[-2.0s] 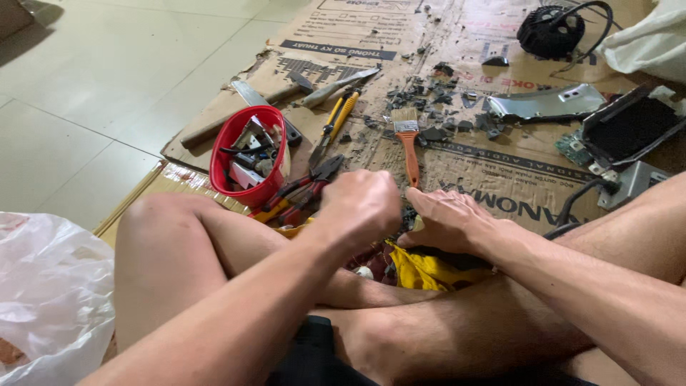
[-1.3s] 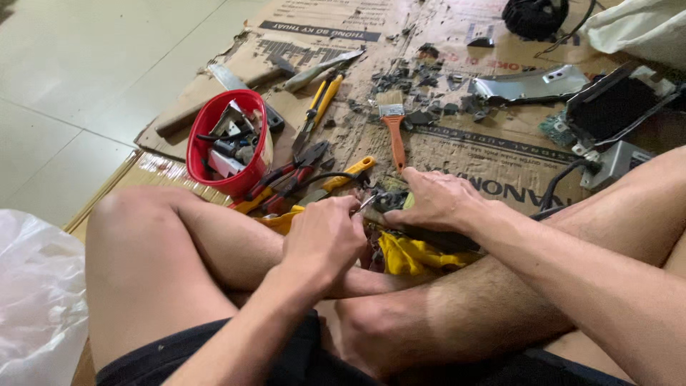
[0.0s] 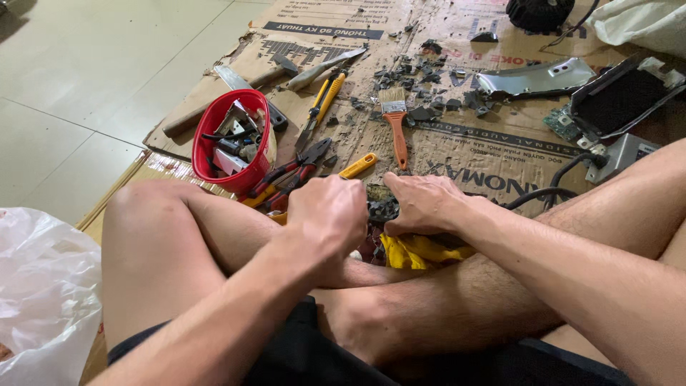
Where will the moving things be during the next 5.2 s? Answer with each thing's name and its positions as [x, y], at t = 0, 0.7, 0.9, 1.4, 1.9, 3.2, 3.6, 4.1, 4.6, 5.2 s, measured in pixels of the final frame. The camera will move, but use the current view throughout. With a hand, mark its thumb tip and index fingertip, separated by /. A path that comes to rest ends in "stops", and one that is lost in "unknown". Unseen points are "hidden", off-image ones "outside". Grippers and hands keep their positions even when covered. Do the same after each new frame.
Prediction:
metal-shaft screwdriver: hidden hidden hidden hidden [358, 208] [357, 191] [376, 200] [386, 194] [382, 188] hidden
circuit board in black casing with yellow transformer: [401, 214] [405, 215] [399, 215] [399, 213] [405, 214] [413, 210] [423, 214] [425, 202] stops
left hand: [354, 222]/[353, 225] [365, 195]/[361, 202] [355, 206]/[342, 208] [354, 210]/[361, 219] [349, 212]/[358, 220] [349, 197]/[358, 193] [368, 203]/[376, 203] [375, 197]/[385, 200] [371, 198]/[378, 206] [386, 203]/[389, 210]
right hand: [387, 231]/[394, 196] [396, 217]/[398, 196] [382, 234]/[396, 200] [379, 234]/[400, 198] [382, 228]/[401, 197] [378, 189]/[400, 188] [390, 227]/[414, 191] [398, 214]/[423, 187] [398, 210]/[421, 187] [405, 212]/[423, 191]

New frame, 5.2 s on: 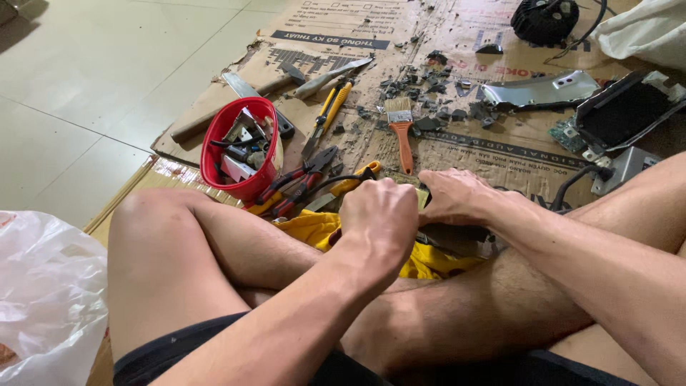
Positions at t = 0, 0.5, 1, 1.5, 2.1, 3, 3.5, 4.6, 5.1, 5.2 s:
left hand: [393, 212]/[396, 220] [403, 212]/[403, 217] [408, 218]/[401, 214] [380, 214]/[386, 210] [384, 228]/[387, 226] [374, 211]/[379, 224] [373, 211]/[382, 221] [390, 217]/[387, 220] [396, 215]/[387, 230] [400, 214]/[390, 232]
right hand: [411, 222]/[429, 201] [416, 218]/[433, 198] [406, 222]/[430, 197] [408, 196]/[401, 166] [409, 170]/[408, 165] [393, 222]/[420, 195] [395, 224]/[420, 194] [395, 223]/[419, 198] [395, 219]/[424, 197] [397, 217]/[425, 197]

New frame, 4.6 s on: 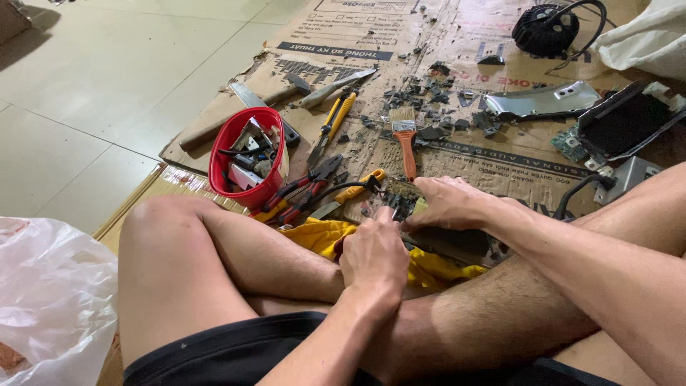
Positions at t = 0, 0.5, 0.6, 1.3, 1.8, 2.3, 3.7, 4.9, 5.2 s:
metal-shaft screwdriver: [393, 216] [397, 216] [398, 216] [401, 208] [383, 195] [359, 190] [344, 191] [385, 204] [386, 205]
left hand: [393, 226]/[390, 228] [398, 224]/[390, 239] [403, 223]/[393, 241] [402, 219]/[398, 238] [381, 207]/[395, 225] [369, 198]/[375, 215] [352, 194]/[361, 210] [375, 207]/[380, 212] [378, 209]/[386, 217]
right hand: [398, 231]/[422, 207] [397, 227]/[426, 206] [399, 226]/[428, 206] [404, 221]/[425, 195] [410, 224]/[409, 218] [401, 285]/[407, 281] [305, 135]/[304, 135] [403, 225]/[432, 205] [401, 225]/[431, 203]

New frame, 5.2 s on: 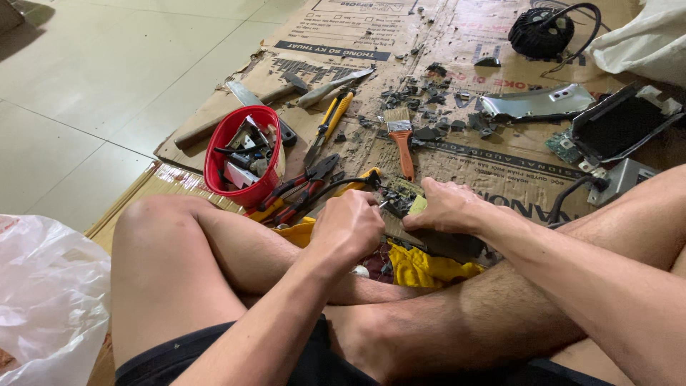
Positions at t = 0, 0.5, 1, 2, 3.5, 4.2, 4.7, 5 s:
metal-shaft screwdriver: [382, 205] hidden hidden [376, 222] hidden hidden hidden [395, 217]
circuit board in black casing with yellow transformer: [431, 216] [429, 216] [430, 215] [425, 227] [432, 231] [429, 226] [430, 223] [432, 221]
left hand: [374, 209]/[382, 217] [379, 208]/[372, 209] [397, 214]/[390, 223] [375, 233]/[381, 234] [398, 226]/[391, 229] [405, 240]/[400, 233] [413, 232]/[401, 226] [399, 221]/[397, 220]
right hand: [397, 225]/[427, 203] [398, 222]/[428, 202] [403, 223]/[427, 200] [380, 217]/[391, 209] [401, 241]/[428, 214] [393, 241]/[427, 216] [404, 242]/[430, 214] [402, 234]/[429, 213]

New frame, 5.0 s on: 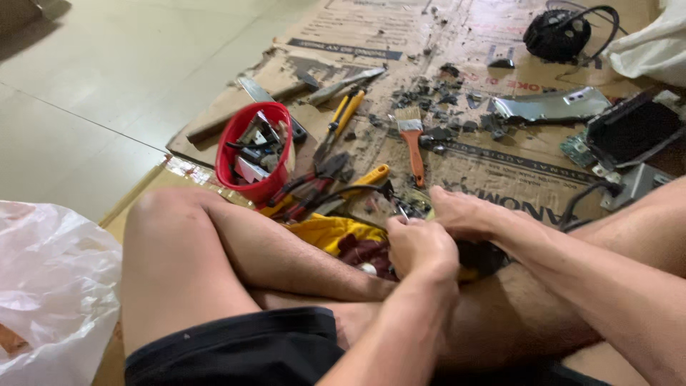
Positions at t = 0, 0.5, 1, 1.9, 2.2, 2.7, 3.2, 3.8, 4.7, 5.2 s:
left hand: [409, 219]/[406, 219] [389, 219]/[398, 219] [392, 219]/[398, 219] [387, 216]/[390, 213] [389, 218]/[394, 214] [386, 216]/[395, 214] [389, 219]/[397, 216] stops

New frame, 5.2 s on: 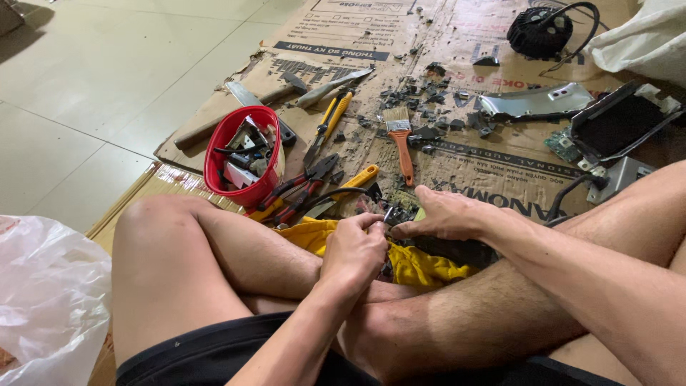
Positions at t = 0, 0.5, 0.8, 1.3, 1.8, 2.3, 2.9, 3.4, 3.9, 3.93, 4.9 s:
left hand: [378, 224]/[388, 219] [380, 218]/[389, 215] [382, 220]/[387, 215] [371, 216]/[379, 211] [383, 221]/[387, 224] [380, 224]/[385, 231] [393, 224]/[391, 228] [393, 214]/[391, 216] [387, 210]/[395, 215] [389, 212]/[396, 216] [398, 223]/[393, 231]
right hand: [390, 232]/[422, 213] [390, 233]/[422, 214] [391, 233]/[420, 213] [390, 245]/[418, 213] [390, 245]/[418, 213] [384, 233]/[419, 204] [407, 197]/[414, 210] [389, 230]/[418, 203] [383, 226]/[419, 205] [385, 222]/[419, 206] [409, 185]/[419, 209]

